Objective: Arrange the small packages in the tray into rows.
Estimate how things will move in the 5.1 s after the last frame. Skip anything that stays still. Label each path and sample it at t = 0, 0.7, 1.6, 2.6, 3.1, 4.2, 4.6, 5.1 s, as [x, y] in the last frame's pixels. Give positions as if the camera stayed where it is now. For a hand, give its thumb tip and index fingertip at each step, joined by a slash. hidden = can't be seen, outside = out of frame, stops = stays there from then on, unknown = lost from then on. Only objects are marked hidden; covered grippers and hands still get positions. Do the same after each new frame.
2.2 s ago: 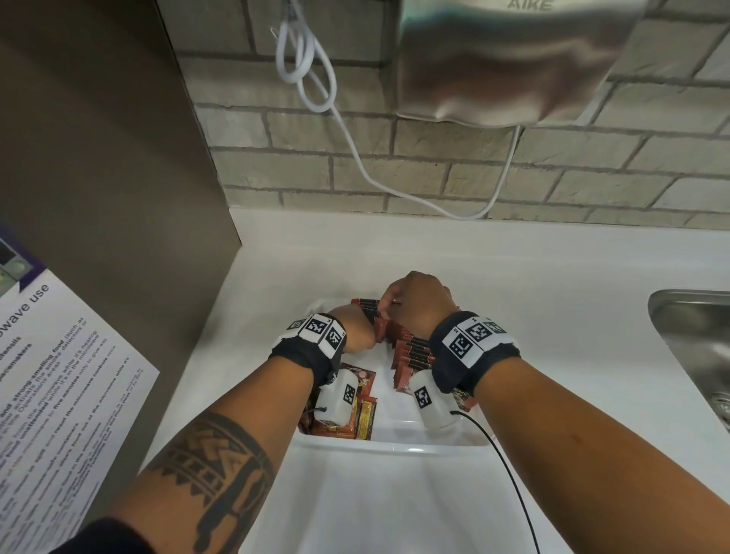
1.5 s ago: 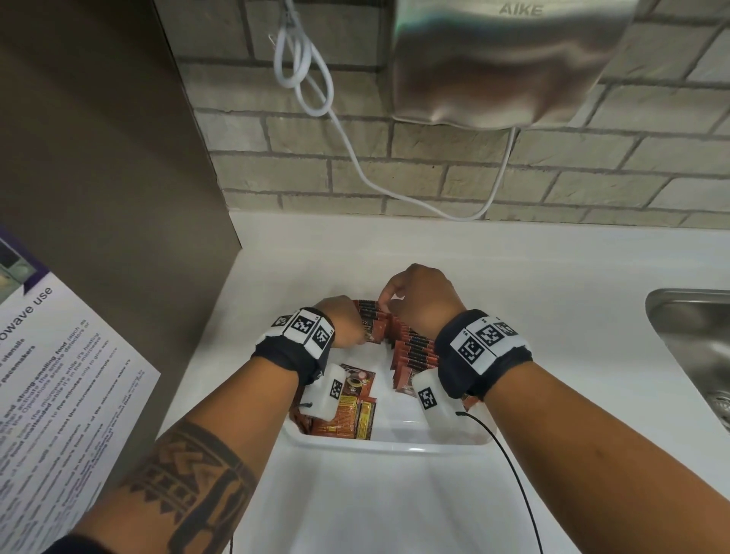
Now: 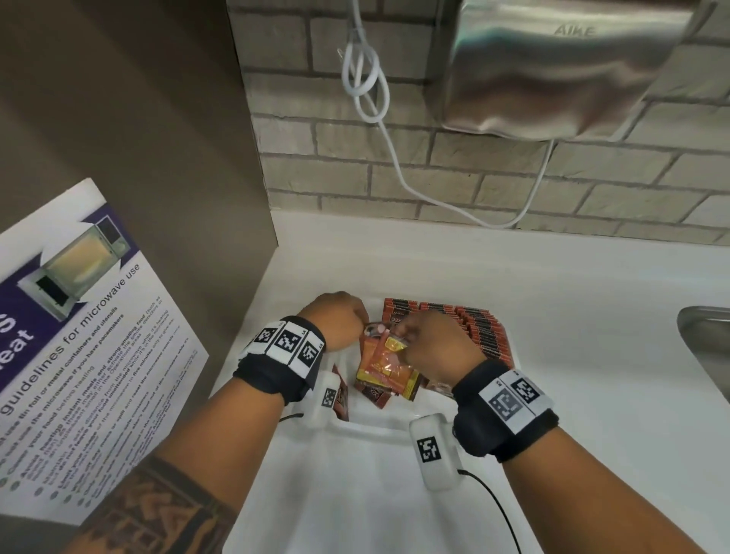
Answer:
bunch of orange sachets: [384, 366] [413, 293] [416, 283] [417, 281] [405, 270] [411, 276] [413, 274] [403, 272]
left hand: [354, 318]/[367, 324] [421, 266]/[429, 263] [432, 270]/[433, 255] [422, 285]/[430, 263] [416, 270]/[422, 252] [435, 270]/[426, 262] [424, 264]/[422, 254] [410, 252]/[419, 253]
right hand: [394, 357]/[392, 337] [424, 292]/[433, 280] [428, 297]/[452, 278] [439, 283]/[450, 280] [431, 301]/[442, 298] [427, 300]/[439, 281] [432, 285]/[451, 276] [453, 278]/[458, 275]

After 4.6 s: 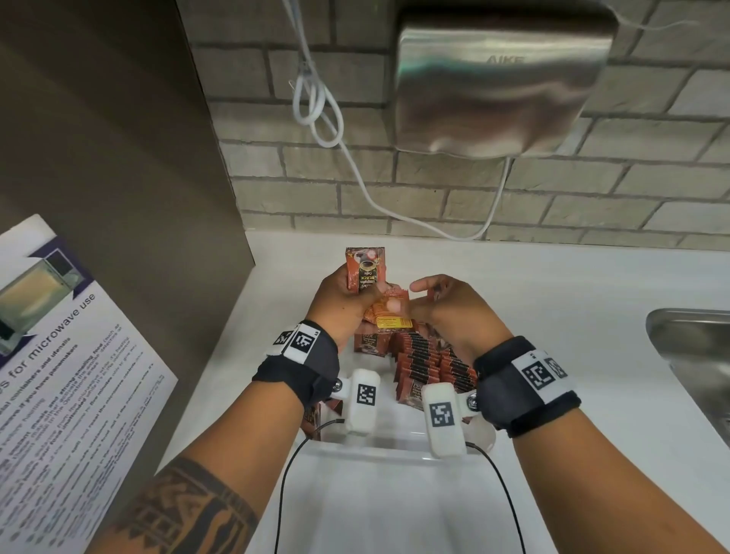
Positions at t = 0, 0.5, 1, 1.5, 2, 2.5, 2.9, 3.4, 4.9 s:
bunch of orange sachets: [376, 290] [368, 288] [376, 297] [376, 293] [381, 294] [375, 276] [389, 284] [395, 298] [402, 321]
left hand: [385, 280]/[383, 271] [371, 269]/[381, 269] [397, 296]/[392, 281] [385, 271]/[396, 272] [378, 269]/[391, 271] [385, 270]/[390, 268] [398, 279]/[405, 277] [402, 305]/[393, 295] [410, 344]/[432, 280]
right hand: [390, 301]/[411, 291] [411, 293]/[414, 291] [392, 310]/[411, 275] [395, 309]/[408, 294] [413, 309]/[418, 303] [396, 317]/[395, 311] [394, 308]/[401, 273] [413, 278]/[420, 281] [381, 305]/[375, 295]

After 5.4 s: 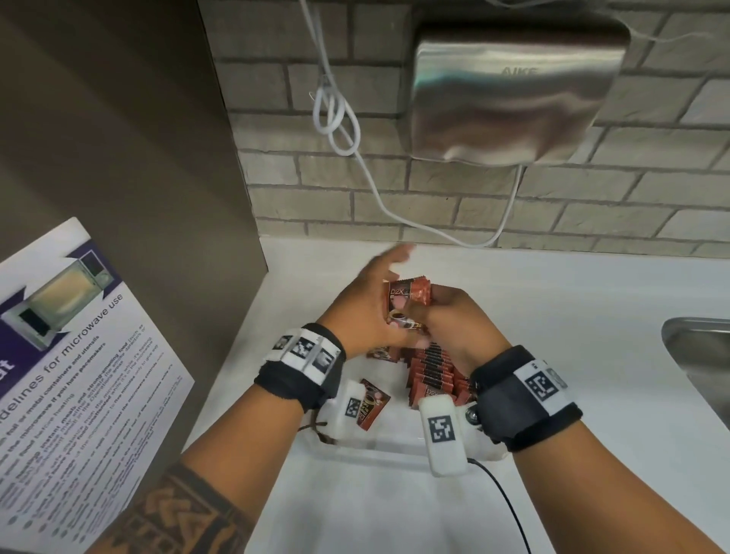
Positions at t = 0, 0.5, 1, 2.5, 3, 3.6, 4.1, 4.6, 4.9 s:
bunch of orange sachets: [407, 300] [384, 296] [387, 301] [384, 362] [383, 368] [372, 318] [357, 352] [382, 372] [386, 375]
left hand: [423, 339]/[410, 247] [402, 285]/[414, 269] [409, 324]/[403, 279] [379, 381]/[372, 386] [379, 387]/[372, 391] [396, 335]/[396, 326] [361, 374]/[351, 376] [387, 385]/[369, 390] [395, 384]/[376, 390]
right hand: [396, 300]/[394, 300] [379, 306]/[398, 271] [397, 292]/[402, 280] [398, 336]/[391, 342] [395, 332]/[393, 330] [390, 322]/[393, 317] [402, 319]/[394, 326] [399, 334]/[390, 340] [402, 344]/[393, 352]

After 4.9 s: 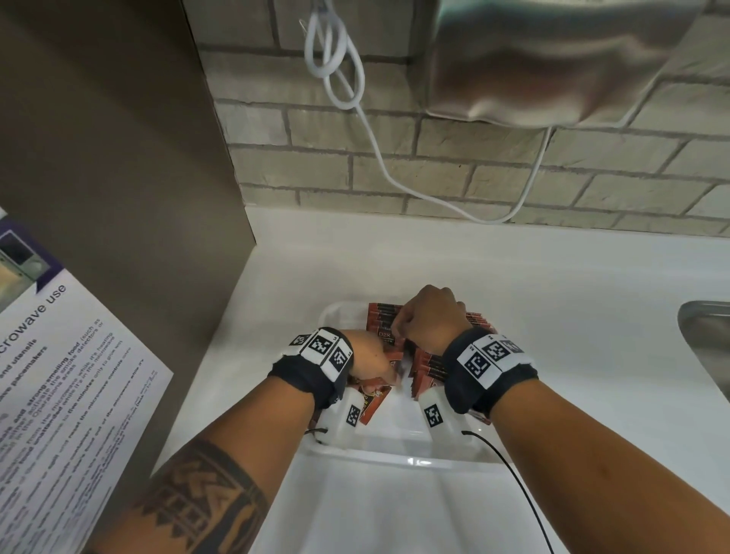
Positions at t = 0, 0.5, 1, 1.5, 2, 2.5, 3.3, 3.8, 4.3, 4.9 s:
bunch of orange sachets: [388, 366] [388, 357] [382, 344] [393, 345] [391, 340] [387, 352] [374, 315] [347, 314] [383, 371] [388, 367]
left hand: [398, 376]/[376, 381] [399, 375]/[378, 381] [386, 367]/[381, 368] [391, 365]/[390, 363] [390, 362]/[386, 361] [398, 370]/[390, 371] [401, 334]/[405, 322] [376, 340]/[356, 342] [384, 389]/[373, 386] [386, 383]/[380, 388]
right hand: [406, 332]/[397, 342] [408, 321]/[400, 328] [409, 325]/[403, 325] [434, 319]/[422, 326] [417, 324]/[412, 333] [411, 322]/[400, 326] [395, 316]/[397, 310] [403, 293]/[400, 298] [401, 328]/[393, 342] [404, 319]/[398, 329]

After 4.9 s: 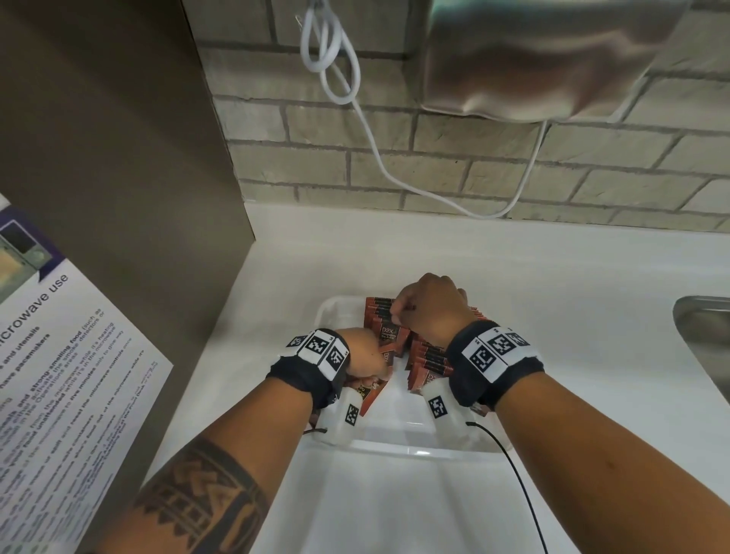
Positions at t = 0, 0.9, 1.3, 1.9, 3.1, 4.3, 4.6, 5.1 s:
bunch of orange sachets: [384, 360] [347, 323] [380, 366] [385, 360] [348, 326] [384, 359] [384, 354] [384, 353]
left hand: [383, 375]/[376, 380] [352, 349]/[337, 354] [383, 381]/[372, 385] [389, 376]/[377, 381] [369, 363]/[349, 356] [387, 380]/[375, 384] stops
right hand: [400, 313]/[394, 322] [412, 296]/[404, 302] [403, 317]/[398, 327] [402, 312]/[393, 325] [404, 297]/[401, 304] [397, 324]/[396, 323] [402, 318]/[396, 320] [404, 325]/[395, 332]

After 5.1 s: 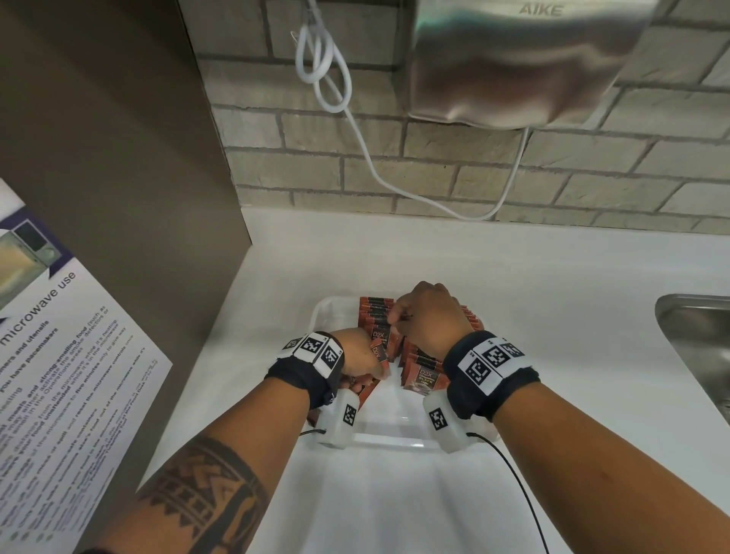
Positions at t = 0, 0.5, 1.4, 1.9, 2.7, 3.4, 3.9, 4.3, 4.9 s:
orange coffee sachet: [363, 390] [363, 390] [363, 390] [363, 390] [363, 390] [341, 385] [343, 391] [346, 394] [350, 352]
orange coffee sachet: hidden hidden hidden hidden hidden [315, 411] [313, 410] [314, 401] [347, 315]
left hand: [384, 373]/[370, 379] [369, 373]/[376, 366] [370, 371]/[360, 378] [376, 364]/[377, 362] [362, 355]/[359, 362] [315, 384]/[321, 377] [312, 389]/[323, 381] [320, 377]/[328, 372] [338, 325]/[348, 308]
right hand: [396, 322]/[388, 329] [396, 323]/[388, 328] [390, 324]/[382, 336] [390, 328]/[385, 337] [392, 315]/[384, 320] [345, 403]/[343, 390] [350, 426]/[353, 375] [366, 409]/[359, 363] [395, 306]/[385, 303]

